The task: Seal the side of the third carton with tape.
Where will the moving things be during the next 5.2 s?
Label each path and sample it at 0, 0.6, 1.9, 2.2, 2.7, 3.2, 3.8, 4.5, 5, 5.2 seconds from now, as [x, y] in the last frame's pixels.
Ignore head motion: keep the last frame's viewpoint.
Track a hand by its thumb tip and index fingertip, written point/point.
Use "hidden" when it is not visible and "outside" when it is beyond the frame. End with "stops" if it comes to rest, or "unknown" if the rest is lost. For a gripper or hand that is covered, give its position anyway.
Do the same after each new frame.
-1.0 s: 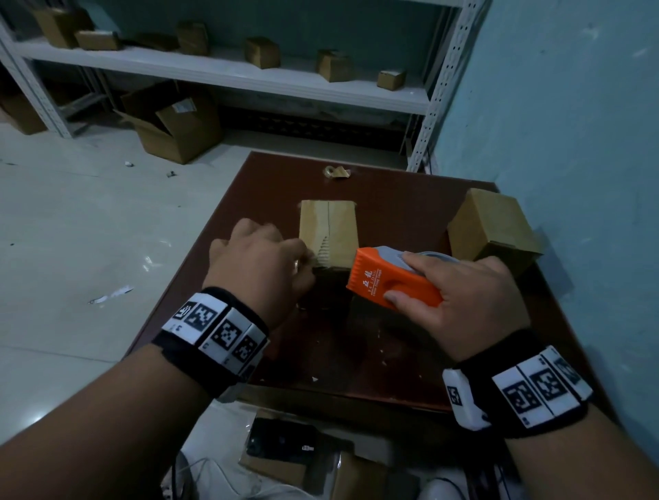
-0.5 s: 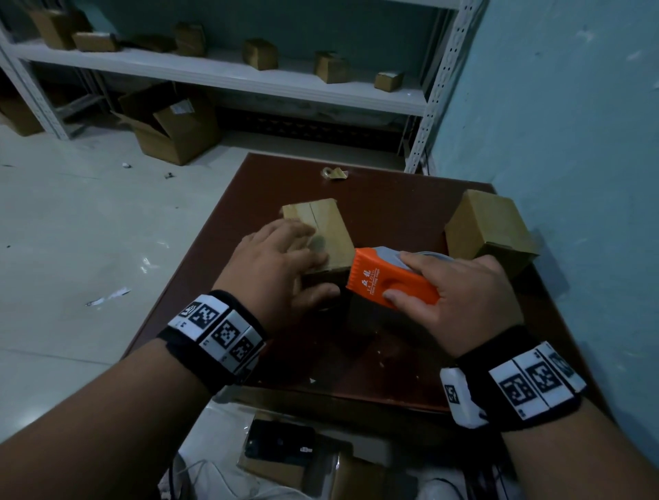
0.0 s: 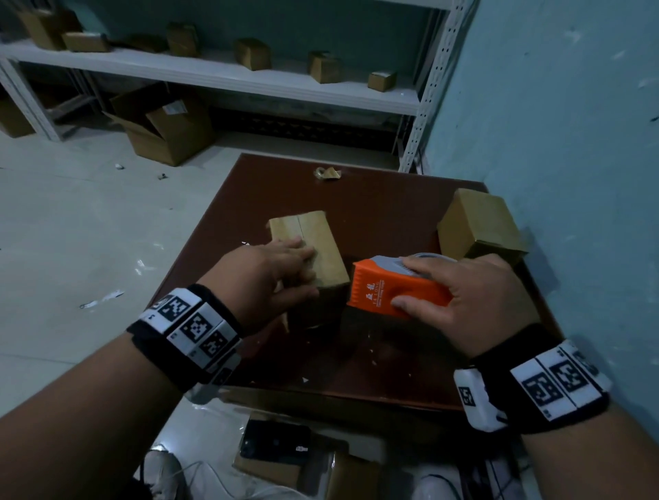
small taped cardboard carton with a torn patch: [311, 263] [323, 275] [324, 280] [319, 279] [326, 282] [327, 281] [324, 293] [324, 285] [330, 283] [329, 281]
orange and grey tape dispenser: [402, 286] [407, 284] [423, 290] stops
left hand: [309, 294]/[302, 288] [316, 312]/[320, 296] [318, 328]/[319, 276] [302, 330]/[301, 295] [306, 332]/[309, 296] [307, 342]/[313, 285] [310, 354]/[310, 306] [298, 313]/[304, 306] [307, 314]/[286, 291] [306, 310]/[284, 288]
right hand: [395, 297]/[414, 263] [389, 287]/[409, 280] [363, 306]/[360, 288] [356, 302]/[354, 285] [361, 292]/[361, 290] [355, 291]/[362, 289] [367, 287]/[356, 289] [358, 297]/[357, 271] [353, 312]/[380, 292] [355, 311]/[373, 298]

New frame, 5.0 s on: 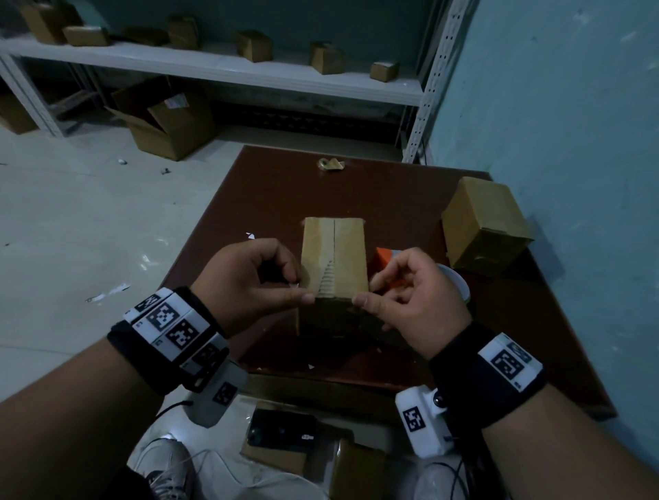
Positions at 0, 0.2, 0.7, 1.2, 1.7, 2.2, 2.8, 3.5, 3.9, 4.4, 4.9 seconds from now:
small taped cardboard carton with a torn patch: [335, 269] [334, 267] [335, 266] [335, 267] [330, 269] [333, 267] [373, 191] [439, 207] [437, 212] stops
orange and grey tape dispenser: [435, 275] [435, 275] [435, 275] [435, 275] [435, 275] [435, 275] [435, 275] [435, 275] [438, 281] [445, 275] [536, 312]
left hand: [312, 301]/[291, 278] [311, 296]/[289, 275] [312, 285]/[292, 280] [308, 284]/[290, 273] [320, 268]/[293, 282] [322, 284]/[296, 286] [353, 196]/[345, 197] [418, 213]/[415, 218] [366, 197]/[362, 203] [334, 235]/[335, 237] [348, 248]/[341, 252]
right hand: [358, 298]/[384, 279] [360, 297]/[377, 285] [357, 282]/[360, 284] [352, 281]/[359, 278] [344, 265]/[358, 280] [356, 269]/[363, 282] [419, 198]/[408, 200] [466, 205]/[460, 217] [424, 260]/[435, 244] [439, 294]/[443, 260] [524, 330]/[537, 301]

